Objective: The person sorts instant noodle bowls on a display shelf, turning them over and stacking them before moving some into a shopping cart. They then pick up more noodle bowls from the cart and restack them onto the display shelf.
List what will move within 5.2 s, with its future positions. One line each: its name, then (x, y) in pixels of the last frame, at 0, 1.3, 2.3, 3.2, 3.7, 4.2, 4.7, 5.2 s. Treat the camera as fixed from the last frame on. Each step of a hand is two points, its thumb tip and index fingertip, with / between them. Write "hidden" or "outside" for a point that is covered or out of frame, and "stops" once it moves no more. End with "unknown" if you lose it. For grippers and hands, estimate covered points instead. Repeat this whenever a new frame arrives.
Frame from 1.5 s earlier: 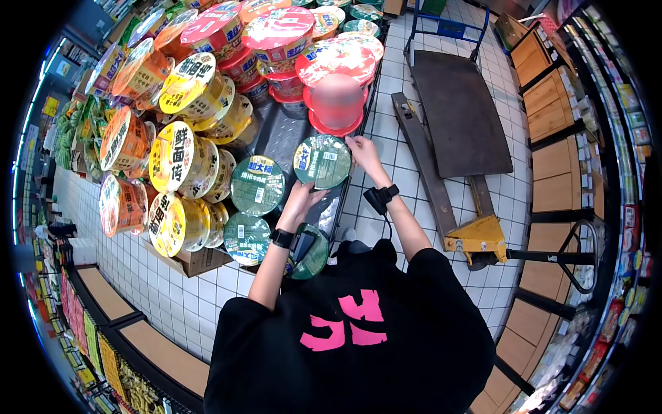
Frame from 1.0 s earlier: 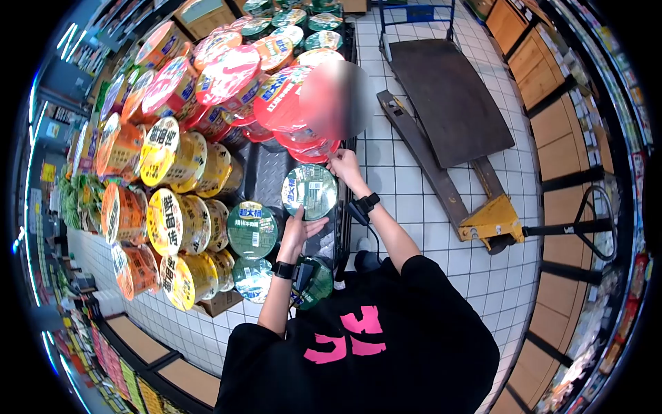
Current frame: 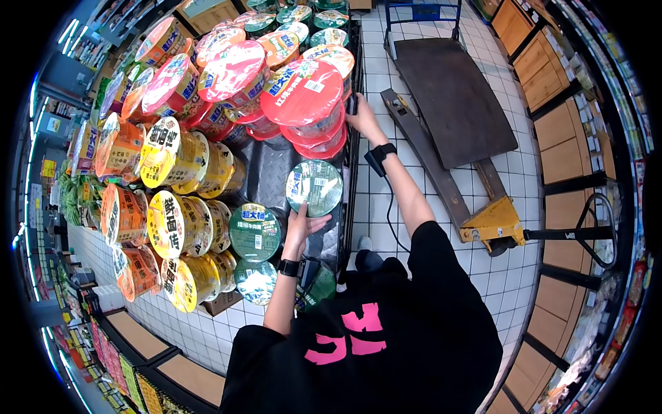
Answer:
green-lidded noodle bowl stack: (314, 188) (310, 186) (308, 184) (307, 184) (308, 185) (311, 184) (319, 172) (319, 172)
orange noodle bowl stack: (333, 59) (333, 59) (333, 59) (333, 59) (333, 59) (333, 59) (323, 65) (322, 71)
left hand: (304, 199)/(309, 200) (299, 196)/(305, 194) (297, 197)/(298, 194) (297, 198)/(294, 196) (297, 197)/(297, 195) (308, 200)/(291, 207) (358, 142)/(357, 138) (350, 90)/(327, 98)
right hand: (343, 108)/(358, 89) (329, 97)/(335, 75) (339, 82)/(347, 64) (281, 17)/(278, 36) (290, 33)/(292, 45) (359, 44)/(354, 61) (344, 37)/(335, 55) (325, 32)/(322, 52)

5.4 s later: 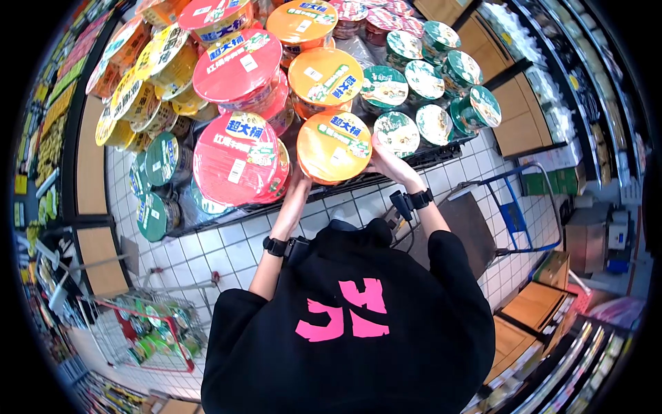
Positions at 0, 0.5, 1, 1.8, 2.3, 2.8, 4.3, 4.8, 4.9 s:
orange noodle bowl stack: (334, 148) (346, 149) (357, 146) (362, 140) (360, 143) (361, 140) stops
left hand: (307, 177)/(304, 162) (313, 169)/(309, 156) (343, 155)/(337, 144) (345, 149)/(354, 159) (321, 138)/(325, 134) (324, 132)/(324, 140) (226, 193)/(225, 186) (227, 192)/(231, 179) (226, 196)/(231, 183)
right hand: (376, 131)/(355, 136) (375, 135)/(360, 141) (382, 131)/(369, 133) (377, 113)/(368, 120) (366, 109)/(359, 120) (364, 111)/(361, 118) (296, 180)/(292, 167) (289, 172)/(286, 152) (291, 173)/(286, 151)

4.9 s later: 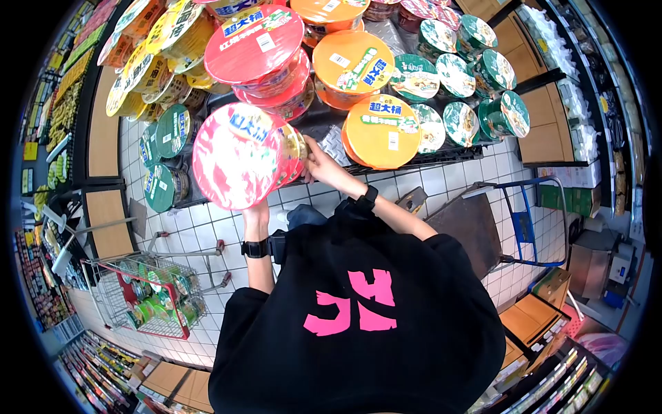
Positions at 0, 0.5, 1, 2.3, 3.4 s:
red noodle bowl stack: (246, 156) (266, 158) (268, 151) (287, 138) (314, 129)
left hand: (235, 178)/(241, 164) (259, 186)/(261, 175) (266, 180)/(271, 167) (268, 161)/(276, 156) (271, 139)/(291, 136)
right hand: (304, 158)/(302, 135) (319, 163)/(317, 137) (329, 159)/(327, 139) (322, 175)/(338, 139) (310, 170)/(316, 147)

